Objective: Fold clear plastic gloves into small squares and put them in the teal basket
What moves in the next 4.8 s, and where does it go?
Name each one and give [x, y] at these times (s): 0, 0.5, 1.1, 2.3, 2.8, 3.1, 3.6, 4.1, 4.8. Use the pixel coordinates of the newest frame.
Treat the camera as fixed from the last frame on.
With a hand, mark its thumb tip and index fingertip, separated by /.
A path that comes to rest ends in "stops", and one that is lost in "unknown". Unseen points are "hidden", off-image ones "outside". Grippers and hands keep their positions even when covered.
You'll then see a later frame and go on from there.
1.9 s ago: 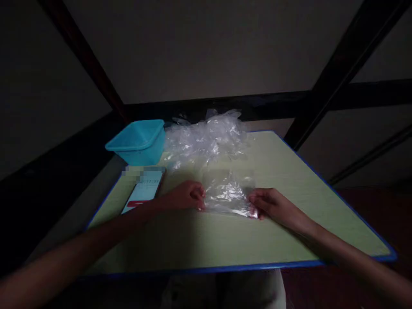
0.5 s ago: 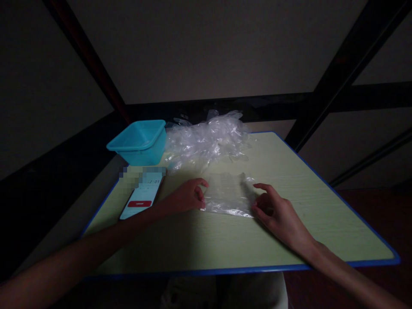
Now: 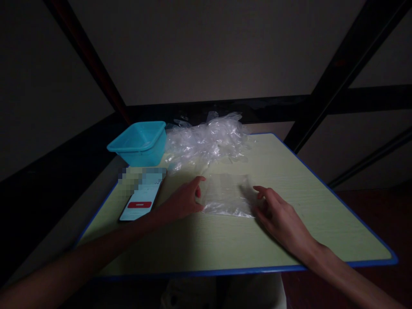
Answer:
left hand: [199, 207]/[205, 183] [227, 244]/[231, 206] [226, 245]/[233, 209] [237, 202]/[230, 181] [237, 202]/[231, 182] [237, 201]/[231, 178] [219, 222]/[227, 211] [219, 220]/[229, 205] [220, 220]/[232, 205]
right hand: [259, 206]/[251, 190] [230, 260]/[228, 211] [233, 260]/[229, 213] [232, 202]/[230, 182] [232, 203]/[231, 182] [232, 201]/[230, 180] [250, 222]/[243, 224] [256, 214]/[236, 210] [252, 213]/[243, 214]

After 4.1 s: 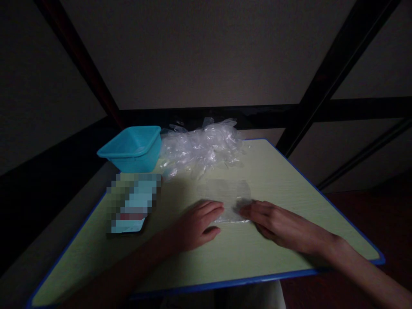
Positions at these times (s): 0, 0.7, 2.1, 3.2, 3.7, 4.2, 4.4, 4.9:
clear plastic glove: [227, 200] [227, 200] [224, 218] [220, 216] [224, 202] [221, 197] stops
left hand: [218, 228]/[227, 212] [218, 228]/[231, 212] [217, 188]/[212, 187] [214, 253]/[215, 215] [207, 214]/[206, 221] [205, 202]/[204, 198] [205, 202]/[203, 187] [206, 201]/[201, 181]
right hand: [255, 220]/[234, 216] [250, 219]/[241, 220] [248, 214]/[237, 208] [246, 222]/[232, 217] [237, 198]/[247, 212] [233, 191]/[236, 195] [235, 190]/[235, 183] [237, 192]/[233, 183]

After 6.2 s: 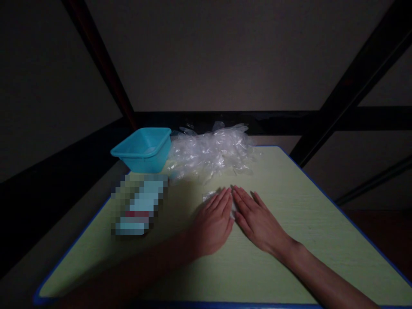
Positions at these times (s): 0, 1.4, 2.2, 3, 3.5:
left hand: [233, 218]/[235, 197] [237, 224]/[235, 199] [227, 226]/[222, 198] unknown
right hand: [235, 212]/[229, 192] [234, 216]/[230, 191] [240, 218]/[229, 212] [248, 215]/[238, 211] [250, 214]/[242, 212]

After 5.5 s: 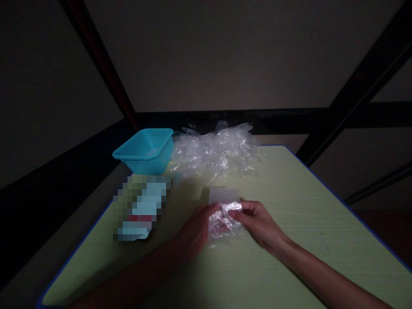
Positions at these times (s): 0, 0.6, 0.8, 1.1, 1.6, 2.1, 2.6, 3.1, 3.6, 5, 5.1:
clear plastic glove: [224, 218] [228, 213] [229, 212] [231, 213] [230, 214] [230, 211] [236, 218] [237, 213] [235, 212] [236, 226] [239, 228]
left hand: [225, 202]/[230, 208] [222, 206]/[222, 212] [221, 206]/[222, 210] [221, 206]/[221, 210] [218, 204]/[217, 208] [219, 206]/[218, 210] [220, 209]/[220, 193] [228, 205]/[230, 217] [223, 206]/[224, 214] [220, 215]/[231, 205] [224, 217]/[234, 210]
right hand: [226, 216]/[225, 212] [232, 210]/[234, 207] [233, 207]/[239, 207] [234, 205]/[241, 208] [234, 204]/[239, 206] [235, 208]/[238, 209] [245, 207]/[241, 208] [246, 202]/[244, 212] [242, 205]/[237, 199] [237, 211]/[229, 204] [236, 211]/[229, 205]

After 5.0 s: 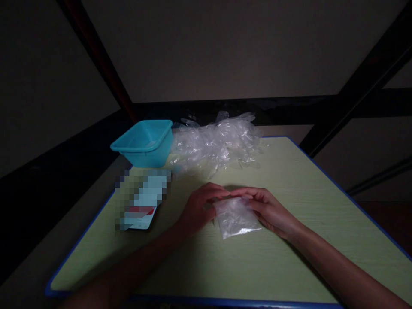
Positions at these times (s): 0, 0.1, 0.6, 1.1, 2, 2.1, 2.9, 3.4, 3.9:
clear plastic glove: [237, 217] [239, 219] [226, 207] [227, 206] [234, 207] [235, 210] [232, 202] [234, 198] [236, 197]
left hand: [221, 206]/[232, 197] [224, 208]/[235, 201] [224, 195]/[221, 202] [223, 193]/[222, 201] [218, 198]/[222, 200] [218, 197]/[223, 199] [224, 199]/[219, 203] [228, 209]/[227, 205] [228, 207]/[225, 181]
right hand: [238, 202]/[230, 196] [237, 203]/[230, 197] [237, 201]/[235, 201] [229, 206]/[232, 206] [239, 203]/[237, 198] [241, 201]/[238, 197] [236, 201]/[237, 181] [238, 198]/[241, 179] [239, 195]/[243, 177]

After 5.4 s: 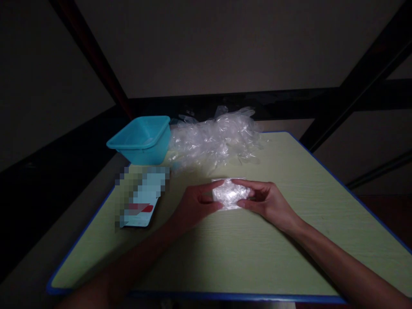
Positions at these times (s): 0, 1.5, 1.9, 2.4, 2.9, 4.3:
clear plastic glove: [230, 194] [231, 195] [234, 207] [223, 193] [223, 191] [247, 180]
left hand: [224, 206]/[223, 182] [227, 207]/[215, 169] [232, 214]/[232, 215] [230, 202]/[230, 195] [230, 201]/[229, 193] unknown
right hand: [236, 206]/[229, 183] [240, 204]/[233, 174] [242, 213]/[228, 174] [244, 189]/[242, 158] [227, 216]/[218, 186] [253, 190]/[244, 167]

